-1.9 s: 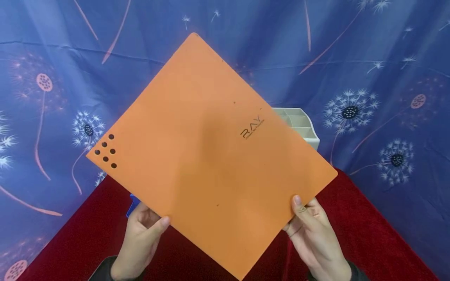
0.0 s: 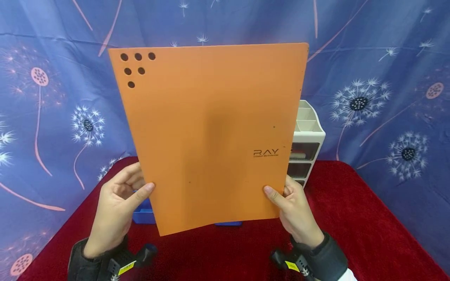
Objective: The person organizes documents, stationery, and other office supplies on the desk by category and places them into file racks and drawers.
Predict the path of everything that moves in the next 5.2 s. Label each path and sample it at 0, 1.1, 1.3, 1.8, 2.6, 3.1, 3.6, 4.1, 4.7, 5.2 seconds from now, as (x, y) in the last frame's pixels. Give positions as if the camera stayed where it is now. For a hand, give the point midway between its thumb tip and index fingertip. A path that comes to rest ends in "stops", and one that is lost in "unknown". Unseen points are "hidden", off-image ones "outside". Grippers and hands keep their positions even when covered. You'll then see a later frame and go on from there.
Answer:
orange folder: (213, 134) (197, 161) (193, 161) (153, 116) (187, 122) (191, 120) (205, 130) (209, 132) (213, 137) (214, 138)
left hand: (153, 174) (154, 178) (153, 177) (142, 168) (193, 159) (201, 155) (213, 158) (217, 161) (221, 166) (222, 168)
right hand: (268, 182) (250, 187) (255, 180) (271, 174) (276, 184) (269, 190) (268, 195) (267, 195) (270, 193) (271, 192)

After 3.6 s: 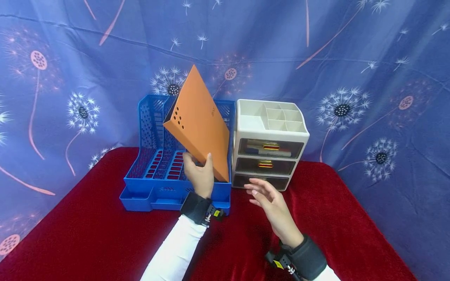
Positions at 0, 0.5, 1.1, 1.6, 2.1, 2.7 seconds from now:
orange folder: (200, 125) (204, 128) (208, 132) (209, 133) (210, 136) hidden
left hand: (207, 151) (210, 155) (213, 160) stops

